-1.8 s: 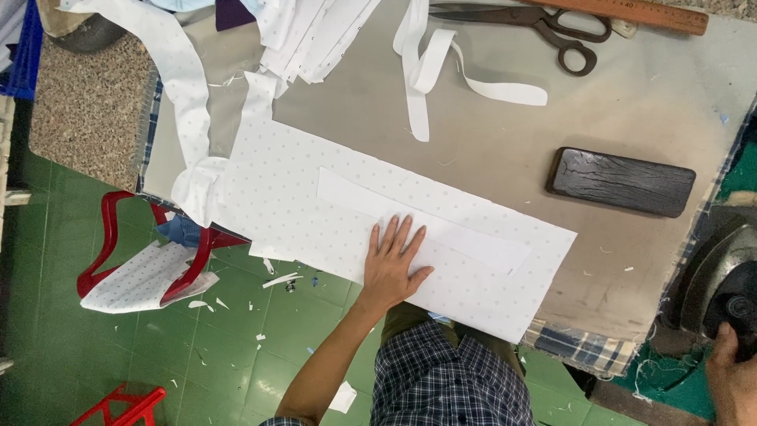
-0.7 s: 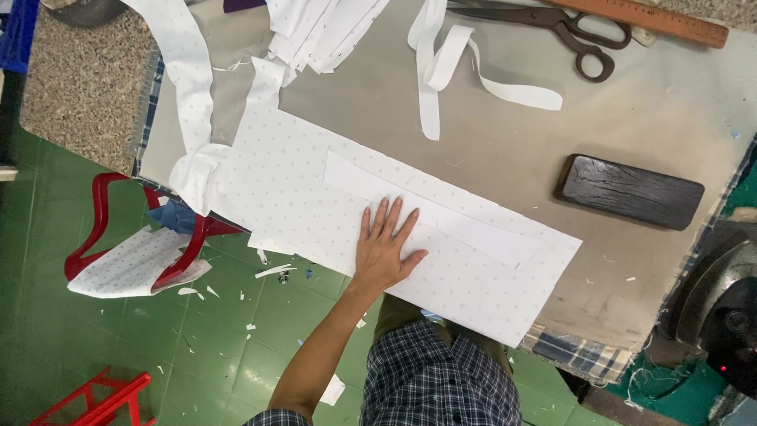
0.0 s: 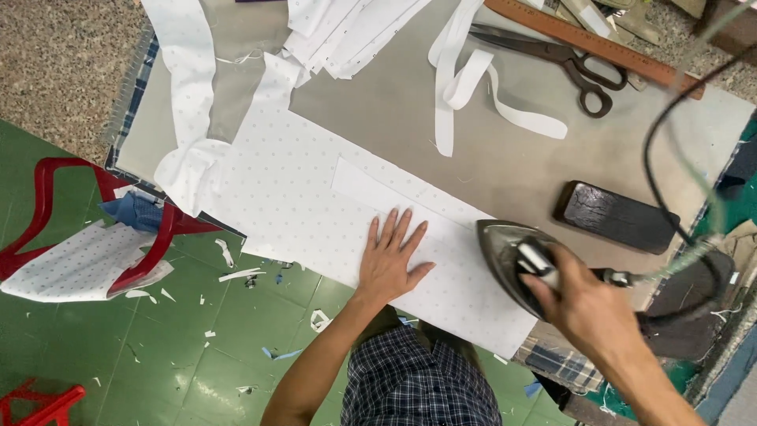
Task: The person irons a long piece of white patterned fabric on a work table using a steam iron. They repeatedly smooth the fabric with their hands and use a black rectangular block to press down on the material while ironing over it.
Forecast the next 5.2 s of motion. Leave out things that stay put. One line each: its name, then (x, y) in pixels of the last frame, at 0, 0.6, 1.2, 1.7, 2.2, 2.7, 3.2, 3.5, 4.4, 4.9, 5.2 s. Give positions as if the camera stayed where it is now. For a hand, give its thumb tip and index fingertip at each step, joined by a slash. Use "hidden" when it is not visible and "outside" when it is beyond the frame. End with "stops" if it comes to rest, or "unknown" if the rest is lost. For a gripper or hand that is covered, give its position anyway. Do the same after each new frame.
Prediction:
steam iron with black handle: (535, 272) (492, 259) (491, 261) (599, 332) (626, 328) stops
left hand: (436, 264)/(428, 222) (397, 238)/(381, 197) (391, 238)/(377, 197) (412, 256)/(396, 215) (489, 297)/(488, 254) (488, 295)/(488, 253) (492, 296)/(489, 252) (494, 299)/(491, 254) (489, 296)/(491, 255) (458, 287)/(453, 247) (395, 243)/(380, 207)
right hand: (536, 287)/(557, 252) (463, 271)/(490, 251) (459, 271)/(490, 258) (619, 322)/(646, 319) (626, 378)/(690, 354) (626, 373)/(692, 361) (615, 377)/(688, 359) (614, 378)/(690, 353) (619, 376)/(692, 360) (644, 328)/(697, 312) (494, 314)/(514, 281)

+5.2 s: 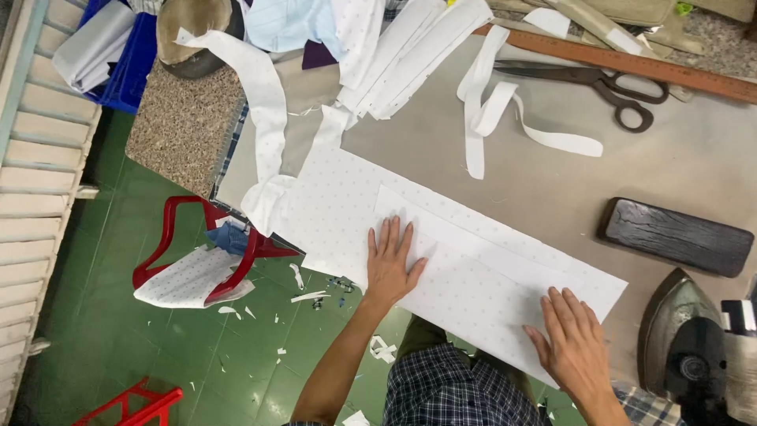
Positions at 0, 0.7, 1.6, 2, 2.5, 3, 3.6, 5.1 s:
steam iron with black handle: (684, 346) (684, 346) (684, 346) (684, 346) (684, 346) (684, 346) (684, 346) (629, 364)
right hand: (528, 331)/(547, 297) (510, 324)/(529, 285) (518, 314)/(533, 290) (520, 314)/(535, 290) (520, 313)/(534, 288) (519, 316)/(537, 289) (595, 357)/(636, 343) (664, 353)/(699, 361)

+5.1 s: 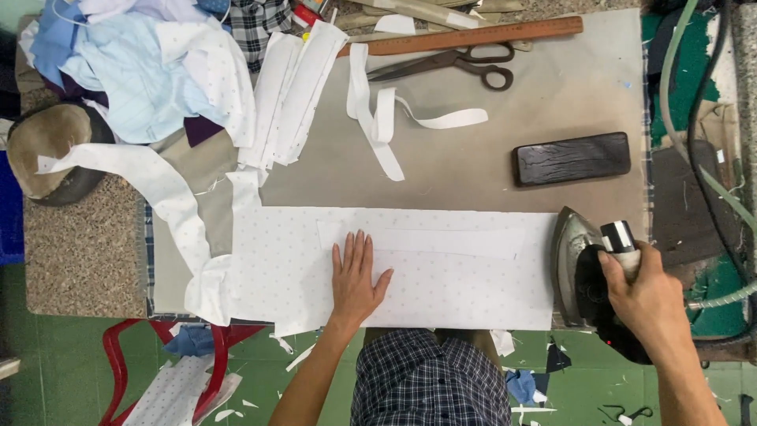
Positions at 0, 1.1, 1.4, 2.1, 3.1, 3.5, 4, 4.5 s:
steam iron with black handle: (589, 278) (593, 271) (529, 264) (521, 260) (524, 263) (597, 216) (612, 185) (608, 186)
black rectangular block: (571, 160) (571, 160) (571, 160) (578, 160) (464, 175) (476, 218) (528, 241) (519, 170)
left hand: (392, 270)/(371, 237) (443, 283)/(435, 242) (468, 286)/(467, 240) (553, 191)/(569, 159) (457, 205)/(464, 169) (485, 244)/(484, 211) (543, 264)/(533, 239) (536, 197)/(521, 167)
right hand: (607, 257)/(634, 251) (604, 252)/(632, 248) (533, 236)/(563, 242) (523, 233)/(545, 252) (525, 235)/(546, 250) (599, 190)/(629, 191) (637, 222)/(660, 185) (614, 161)/(644, 144)

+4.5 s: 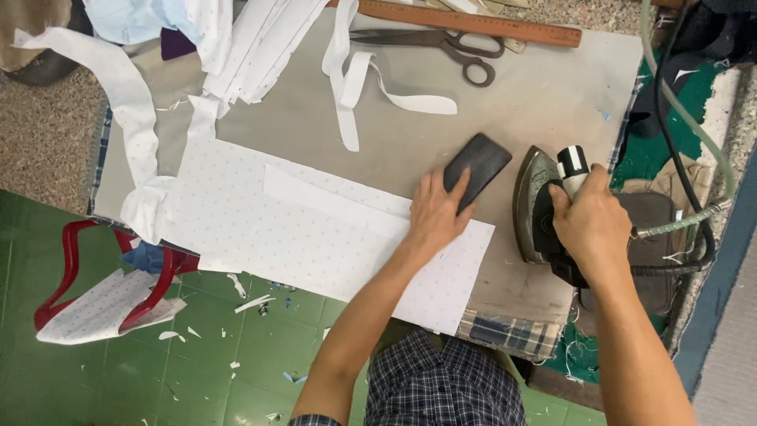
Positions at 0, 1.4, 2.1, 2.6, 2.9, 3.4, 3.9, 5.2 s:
steam iron with black handle: (551, 215) (547, 214) (407, 237) (408, 239) (415, 242) (541, 294) (528, 290) (389, 231)
black rectangular block: (471, 175) (479, 135) stops
left hand: (474, 205)/(467, 171) (328, 231)/(314, 200) (326, 237)/(315, 203) (315, 228)/(300, 196) (316, 228)/(305, 196) (322, 228)/(307, 197) (317, 230)/(302, 199) (286, 219)/(268, 188)
right hand: (554, 189)/(590, 181) (549, 194)/(573, 198) (389, 252)/(407, 229) (388, 253)/(409, 229) (391, 255)/(413, 233) (528, 300)/(551, 287) (515, 294)/(543, 269) (370, 244)/(395, 221)

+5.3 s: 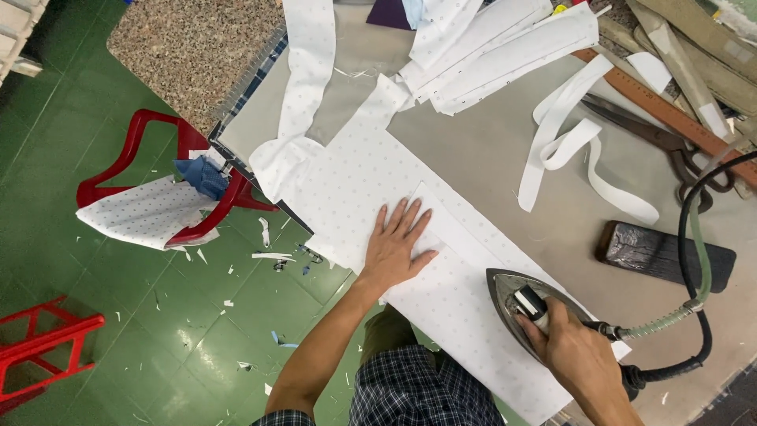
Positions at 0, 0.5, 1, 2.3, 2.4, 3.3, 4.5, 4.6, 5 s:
steam iron with black handle: (544, 317) (537, 309) (512, 280) (591, 361) (590, 360) (505, 286) (516, 284) (515, 283) (503, 289)
black rectangular block: (666, 256) (666, 256) (666, 256) (666, 256) (666, 256) (666, 256) (645, 259) (609, 250) (361, 151)
left hand: (436, 250)/(430, 210) (436, 247)/(430, 209) (437, 250)/(431, 210) (380, 218)/(367, 184) (363, 218)/(349, 185) (431, 258)/(426, 217) (593, 269)/(633, 240) (571, 260)/(599, 236) (360, 184)/(355, 156)
right hand: (522, 322)/(549, 308) (517, 315)/(544, 300) (491, 281)/(515, 269) (575, 362)/(603, 349) (575, 362)/(603, 350) (480, 279)/(502, 265) (473, 276)/(491, 267) (473, 277)/(492, 268) (472, 282)/(483, 250)

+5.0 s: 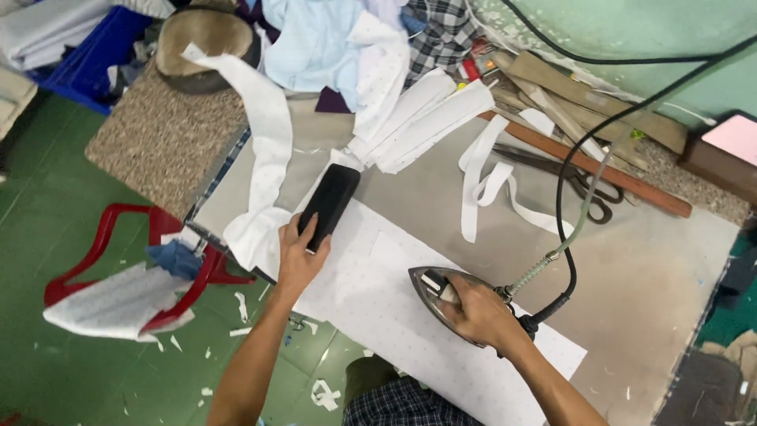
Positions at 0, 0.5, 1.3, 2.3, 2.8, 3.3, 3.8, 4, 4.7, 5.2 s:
steam iron with black handle: (464, 305) (459, 313) (499, 337) (556, 383) (557, 382) (554, 375) (554, 379) (556, 383) (551, 379) (560, 363)
black rectangular block: (326, 208) (326, 227) stops
left hand: (329, 237)/(321, 213) (482, 391)/(470, 374) outside/(577, 393) outside outside (623, 415)/(587, 421) outside outside outside (457, 352)/(446, 361)
right hand: (436, 304)/(442, 275) (435, 297)/(459, 293) (474, 315)/(496, 308) (527, 361)/(549, 351) (528, 362)/(549, 351) (524, 354)/(544, 342) (525, 358)/(546, 345) (527, 362)/(548, 352) (529, 357)/(555, 348) (537, 362)/(552, 349)

